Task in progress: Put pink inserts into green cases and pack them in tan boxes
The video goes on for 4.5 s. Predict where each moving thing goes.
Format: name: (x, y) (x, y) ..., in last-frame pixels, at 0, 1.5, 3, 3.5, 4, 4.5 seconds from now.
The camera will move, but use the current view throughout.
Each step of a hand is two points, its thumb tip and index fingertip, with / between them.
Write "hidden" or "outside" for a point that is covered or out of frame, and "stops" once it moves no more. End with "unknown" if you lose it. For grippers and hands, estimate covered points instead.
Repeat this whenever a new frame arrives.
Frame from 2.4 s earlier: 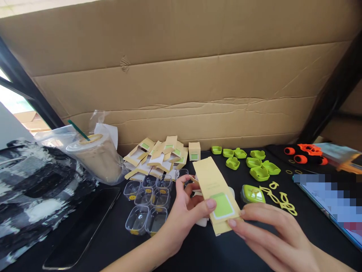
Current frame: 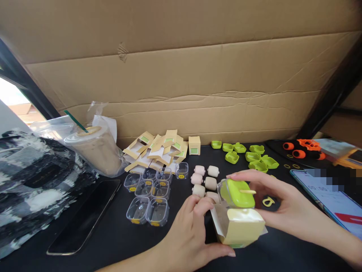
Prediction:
tan box: (239, 226) (233, 222) (209, 142) stops
green case lid: (232, 157) (232, 157) (232, 157) (232, 157) (232, 157) (219, 161)
left hand: (237, 259)/(218, 206) (234, 248)/(222, 204) (229, 254)/(225, 247) (229, 247)/(222, 244) (202, 206)/(202, 208) (206, 198)/(210, 189)
right hand: (239, 207)/(229, 182) (232, 206)/(221, 205) (207, 139)/(206, 134) (204, 141)/(203, 135) (229, 152)/(228, 150) (225, 170)/(224, 171)

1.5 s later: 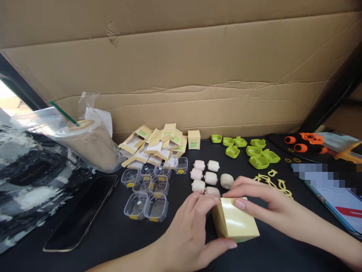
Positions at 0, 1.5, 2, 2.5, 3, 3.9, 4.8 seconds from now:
tan box: (235, 220) (209, 136) (204, 138) stops
green case lid: (232, 152) (232, 152) (232, 152) (233, 151) (219, 156) (211, 192) (213, 189)
left hand: (235, 245)/(223, 201) (230, 253)/(225, 244) (230, 244)/(223, 240) (201, 202)/(202, 204) (206, 195)/(210, 185) (203, 185)/(214, 185) (218, 197)/(214, 190)
right hand: (233, 203)/(221, 201) (207, 133)/(205, 128) (204, 135)/(203, 129) (230, 146)/(228, 145) (226, 165)/(224, 166) (247, 175)/(254, 177) (217, 188)/(214, 194)

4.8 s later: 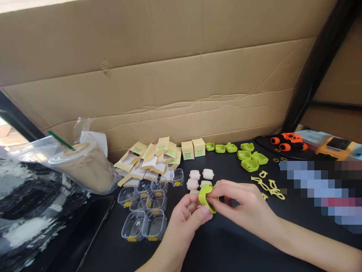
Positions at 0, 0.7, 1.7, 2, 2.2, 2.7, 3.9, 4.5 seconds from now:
green case lid: (206, 199) (206, 202) (213, 218) (219, 223) (222, 222) (214, 211) (209, 209) (209, 218)
yellow loop strap: hidden hidden (215, 216) (203, 212) (206, 209) hidden hidden hidden
white insert: (221, 187) (221, 187) (221, 187) (221, 187) (221, 187) (221, 187) (218, 209) (214, 219)
left hand: (212, 206)/(209, 200) (209, 210)/(206, 204) (207, 221)/(205, 216) (201, 213)/(198, 208) (201, 216)/(199, 214) (195, 201)/(199, 188) (202, 203)/(211, 199) (202, 204)/(212, 204)
right hand: (211, 197)/(209, 204) (211, 202)/(209, 211) (215, 241)/(205, 201) (217, 229)/(212, 214) (220, 233)/(214, 215) (220, 220)/(208, 195) (222, 221)/(209, 204) (219, 227)/(206, 211)

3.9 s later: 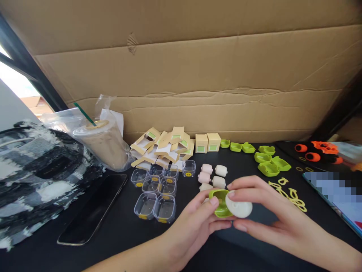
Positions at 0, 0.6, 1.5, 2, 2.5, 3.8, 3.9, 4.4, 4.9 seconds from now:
green case lid: (221, 203) (222, 211) (220, 212) (221, 206) (223, 208) (258, 205) (250, 225) (234, 236) (231, 238)
yellow loop strap: hidden hidden hidden hidden hidden (272, 197) (260, 213) (228, 223) hidden
white insert: (239, 205) (232, 214) (229, 213) (222, 205) (223, 205) (249, 214) (241, 237) hidden hidden
clear case base: (189, 168) (189, 168) (189, 168) (189, 168) (189, 168) (231, 242) (231, 242) (223, 240) (222, 242)
left hand: (220, 196)/(228, 194) (219, 197)/(229, 199) (226, 212)/(229, 205) (231, 213)/(229, 197) (232, 211)/(228, 198) outside/(227, 241) (236, 270)/(222, 231) (236, 266)/(223, 223) (232, 269)/(225, 214)
right hand: (239, 218)/(230, 198) (234, 222)/(224, 205) (235, 221)/(219, 210) (233, 216)/(224, 197) (233, 224)/(226, 196) (258, 221)/(256, 189) (254, 246)/(249, 207) (239, 249)/(229, 238) (236, 257)/(226, 245)

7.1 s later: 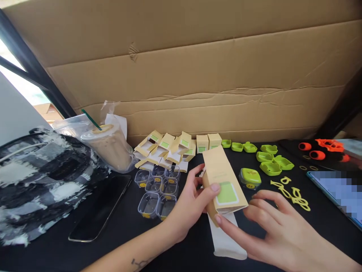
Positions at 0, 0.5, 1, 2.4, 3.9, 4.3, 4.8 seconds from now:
green case lid: (251, 175) (251, 175) (251, 175) (250, 173) (238, 217) hidden hidden
yellow loop strap: (251, 174) (251, 174) (251, 174) hidden (240, 215) hidden hidden
tan box: (223, 181) (217, 181) (218, 183) (248, 227) (239, 223) (243, 217) (242, 214)
left hand: (218, 182)/(206, 166) (213, 181)/(211, 170) (219, 184)/(207, 168) (237, 254)/(237, 216) (233, 233)/(235, 204) (234, 235)/(240, 210) (230, 227)/(231, 216)
right hand: (243, 218)/(214, 217) (236, 222)/(214, 215) (245, 217)/(233, 214) (251, 182)/(243, 170) (247, 228)/(230, 213) (277, 236)/(235, 198) (242, 202)/(231, 201)

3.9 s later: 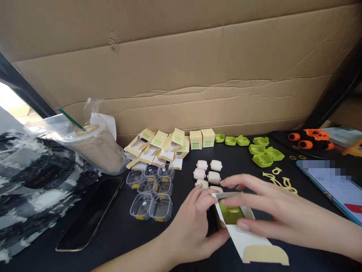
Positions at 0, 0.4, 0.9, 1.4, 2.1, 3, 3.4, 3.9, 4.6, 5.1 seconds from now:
tan box: (232, 219) (235, 214) (235, 211) (234, 215) (221, 144) (195, 146) stops
pink insert: (215, 190) (215, 190) (215, 190) (215, 190) (215, 190) (215, 190) (215, 190) (222, 186) (291, 148) (227, 189)
green case lid: (262, 159) (262, 159) (262, 159) (262, 159) (262, 159) (262, 159) (262, 159) (262, 159) (252, 151) (183, 164)
left hand: (226, 229)/(227, 201) (228, 231)/(233, 206) (223, 224)/(224, 213) (225, 226)/(228, 200) (232, 243)/(227, 211) (231, 233)/(227, 218) (164, 224)/(161, 214) (215, 203)/(218, 188) (255, 150)/(251, 146) (181, 164)/(178, 159)
right hand: (239, 224)/(224, 210) (268, 233)/(227, 195) (234, 198)/(224, 197) (227, 196)/(224, 197) (224, 148)/(216, 127) (199, 150)/(196, 138) (226, 178)/(220, 178) (229, 194)/(226, 185) (281, 150)/(293, 138) (252, 198)/(238, 184)

